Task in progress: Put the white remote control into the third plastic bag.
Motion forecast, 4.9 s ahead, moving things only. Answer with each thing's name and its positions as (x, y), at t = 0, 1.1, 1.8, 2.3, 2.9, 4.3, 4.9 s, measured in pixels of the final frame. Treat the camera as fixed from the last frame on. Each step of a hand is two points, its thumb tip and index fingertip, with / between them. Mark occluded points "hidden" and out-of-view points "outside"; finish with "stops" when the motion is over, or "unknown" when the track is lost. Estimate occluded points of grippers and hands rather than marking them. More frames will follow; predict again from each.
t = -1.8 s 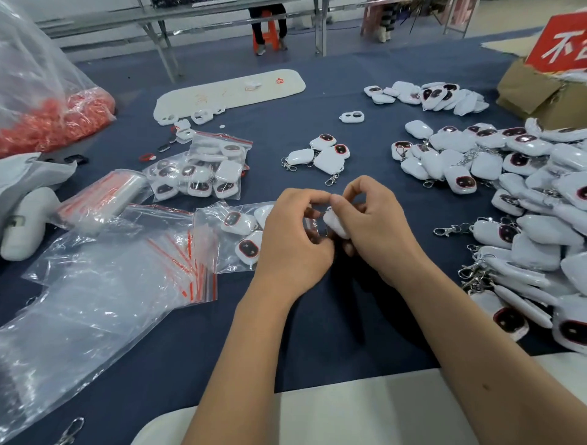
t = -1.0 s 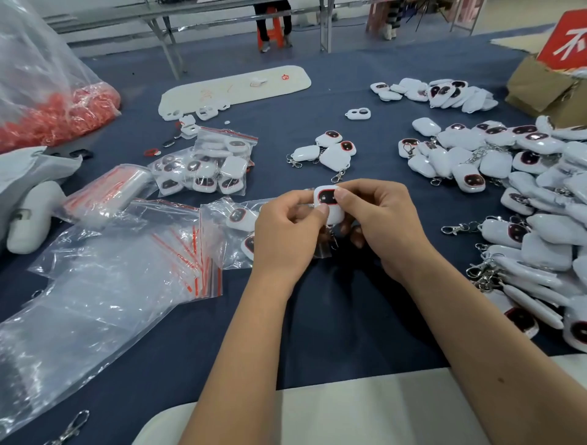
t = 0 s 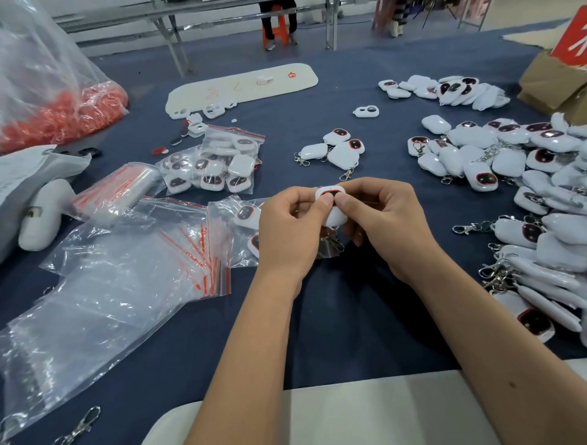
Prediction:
white remote key fob: (332, 206) (330, 196) (344, 188) (343, 194) hidden hidden hidden
clear zip bag of remotes: (249, 232) (249, 232) (248, 230) (242, 231) (249, 244) (275, 263) (287, 260)
left hand: (325, 197)/(330, 198) (324, 193)/(327, 187) (310, 193)/(317, 205) (301, 220)/(309, 225) (344, 190)/(348, 203) (354, 201)/(339, 227) (352, 203)/(349, 220)
right hand: (339, 197)/(328, 194) (330, 208)/(329, 200) (343, 198)/(337, 190) (352, 195)/(345, 187) (343, 189)/(333, 202) (448, 234)/(457, 217) (463, 219)/(497, 199)

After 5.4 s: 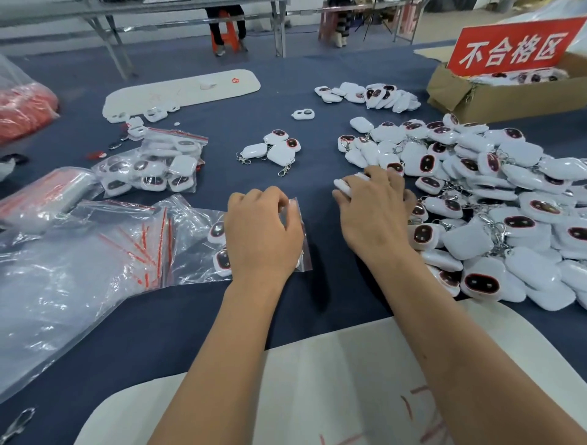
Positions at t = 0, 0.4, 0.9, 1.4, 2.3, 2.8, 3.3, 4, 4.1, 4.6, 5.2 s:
white remote key fob: (347, 187) (297, 194) (278, 198) (278, 201) (282, 202) (281, 199) (303, 182) (305, 205) (298, 205) (261, 225) hidden
white remote key fob: hidden (350, 201) (350, 201) (350, 201) (350, 201) (350, 201) (350, 201) (350, 201) (350, 201) (350, 201) (308, 205)
clear zip bag of remotes: (220, 242) (202, 245) (253, 248) (253, 248) (253, 248) (253, 248) (260, 243) (262, 243) (262, 243) (248, 240) (204, 247)
left hand: (290, 199)/(286, 209) (265, 198)/(264, 199) (268, 192)/(271, 191) (267, 194)/(270, 195) (270, 196)/(273, 193) (269, 194)/(271, 193) (234, 230)/(283, 202) (257, 221)/(290, 222) (257, 220)/(278, 218) (253, 196)/(260, 187) (276, 208)/(288, 205)
right hand: (341, 190)/(346, 189) (278, 202)/(283, 178) (275, 214)/(280, 193) (276, 211)/(276, 198) (286, 198)/(280, 199) (279, 210)/(278, 194) (300, 187)/(298, 172) (311, 177)/(310, 189) (305, 187)/(301, 188) (278, 225)/(254, 217) (346, 211)/(325, 183)

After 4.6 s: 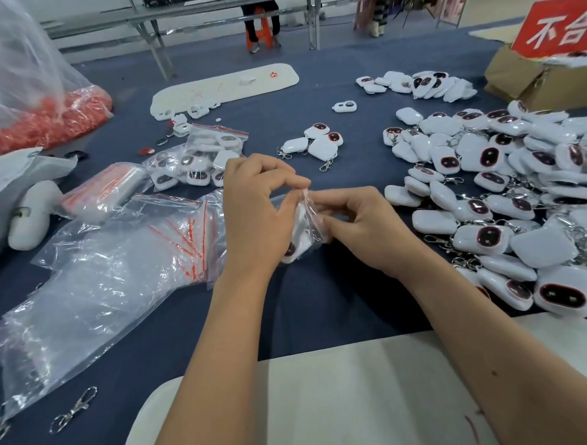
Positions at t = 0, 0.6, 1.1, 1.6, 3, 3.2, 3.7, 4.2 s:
white remote key fob: (402, 195) (358, 200) (322, 204) (321, 205) (321, 200) (316, 192) (330, 183) (346, 169)
clear zip bag of remotes: (295, 235) (250, 241) (294, 241) (294, 241) (294, 241) (294, 241) (294, 241) (312, 233)
left hand: (298, 190)/(306, 181) (321, 203)/(334, 200) (319, 193)/(320, 184) (312, 203)/(312, 196) (316, 203)/(313, 192) (310, 193)/(306, 185) (189, 160)/(214, 163) (293, 218)/(335, 198)
right hand: (322, 221)/(298, 212) (394, 207)/(372, 177) (331, 189)/(336, 178) (330, 192)/(328, 183) (326, 197)/(323, 192) (321, 208)/(318, 192) (329, 198)/(329, 186) (347, 181)/(346, 167)

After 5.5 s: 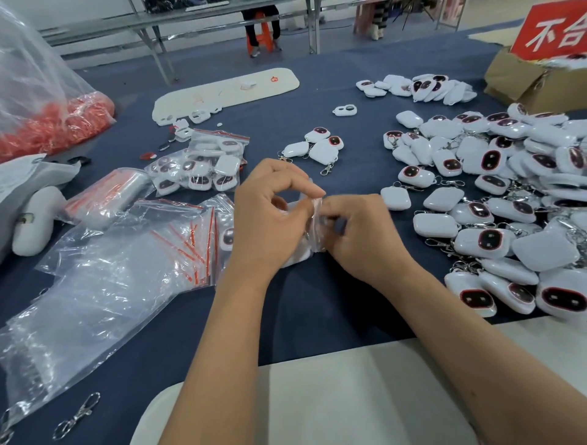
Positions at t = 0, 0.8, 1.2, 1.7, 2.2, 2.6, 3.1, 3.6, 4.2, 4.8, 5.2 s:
white remote key fob: (395, 198) (331, 225) (343, 232) (323, 212) (320, 203) (323, 207) (318, 200) (359, 173) (324, 214) hidden hidden
white remote key fob: (436, 226) (436, 226) (436, 226) (436, 226) (436, 226) (436, 226) (436, 226) (436, 226) (436, 226) (436, 226) (406, 220)
clear zip bag of remotes: (298, 240) (297, 250) (297, 250) (297, 250) (297, 250) (297, 250) (297, 250) (319, 241) (299, 245) (306, 239) (318, 240)
left hand: (310, 203)/(321, 193) (322, 204)/(329, 198) (334, 218)/(334, 208) (317, 208)/(314, 201) (313, 202)/(311, 194) (319, 205)/(314, 197) (313, 198)/(308, 192) (312, 215)/(337, 202) (308, 212)/(317, 201) (308, 196)/(319, 187) (319, 211)/(329, 206)
right hand: (320, 220)/(319, 232) (330, 185)/(343, 173) (341, 178)/(355, 191) (340, 178)/(323, 201) (329, 189)/(316, 197) (330, 195)/(320, 201) (322, 209)/(313, 196) (359, 172)/(356, 168) (333, 202)/(319, 201) (322, 221)/(321, 229) (394, 193)/(381, 182)

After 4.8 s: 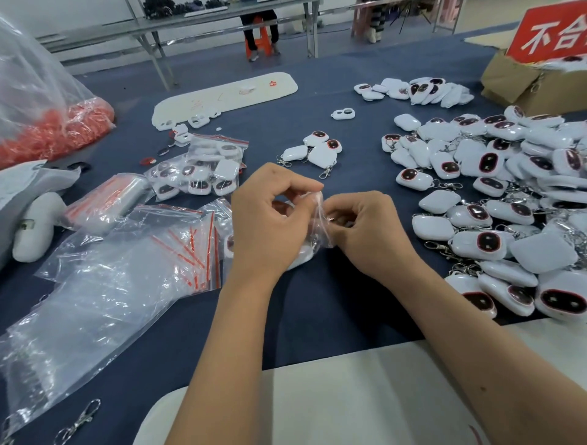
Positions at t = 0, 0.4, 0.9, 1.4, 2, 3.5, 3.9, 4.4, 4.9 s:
white remote key fob: (433, 228) (404, 223) (374, 219) (347, 213) (335, 225) (289, 158) stops
white remote key fob: (470, 216) (470, 216) (428, 212) hidden hidden (377, 208) (356, 201) (317, 204) (319, 205)
clear zip bag of remotes: (305, 244) (317, 245) (319, 247) (291, 248) stops
left hand: (307, 200)/(318, 191) (318, 215)/(328, 209) (318, 215)/(329, 206) (346, 215)/(334, 209) (330, 209)/(326, 199) (279, 181)/(283, 192) (289, 187)/(292, 193) (312, 194)/(314, 196) (313, 195)/(313, 197)
right hand: (321, 225)/(320, 233) (393, 196)/(379, 185) (369, 223)/(365, 188) (355, 178)/(343, 189) (331, 188)/(331, 184) (377, 196)/(371, 188) (349, 202)/(355, 184) (324, 208)/(318, 193) (334, 197)/(317, 196)

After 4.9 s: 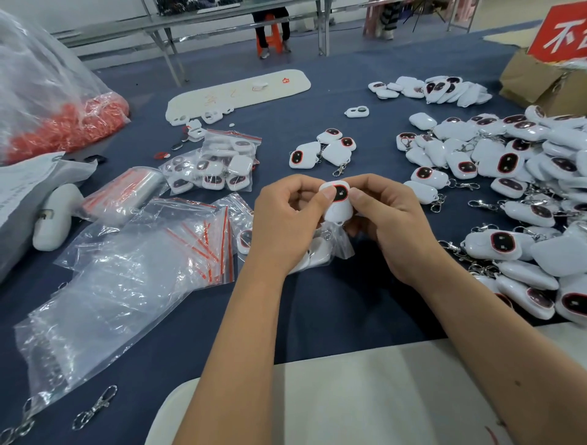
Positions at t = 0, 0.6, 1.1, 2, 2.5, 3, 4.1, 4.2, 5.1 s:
white remote key fob: (337, 201) (341, 205) (334, 197) (371, 175) (344, 217) hidden hidden hidden hidden
white remote key fob: (421, 192) (421, 192) (421, 192) (421, 192) (421, 192) (421, 192) (342, 189) (340, 191) (336, 179)
clear zip bag of remotes: (312, 246) (312, 246) (312, 246) (330, 234) (322, 240) (316, 240) stops
left hand: (328, 191)/(328, 194) (336, 202)/(338, 194) (332, 191)/(331, 190) (304, 218)/(347, 200) (328, 208)/(340, 203) (323, 194)/(336, 181) (321, 185)/(328, 188) (321, 185)/(329, 190) (309, 183)/(314, 188)
right hand: (350, 194)/(333, 193) (345, 195)/(339, 200) (334, 203)/(332, 193) (375, 174)/(375, 165) (339, 209)/(339, 205) (342, 216)/(320, 216) (342, 193)/(343, 197) (339, 200)/(343, 204) (354, 194)/(360, 161)

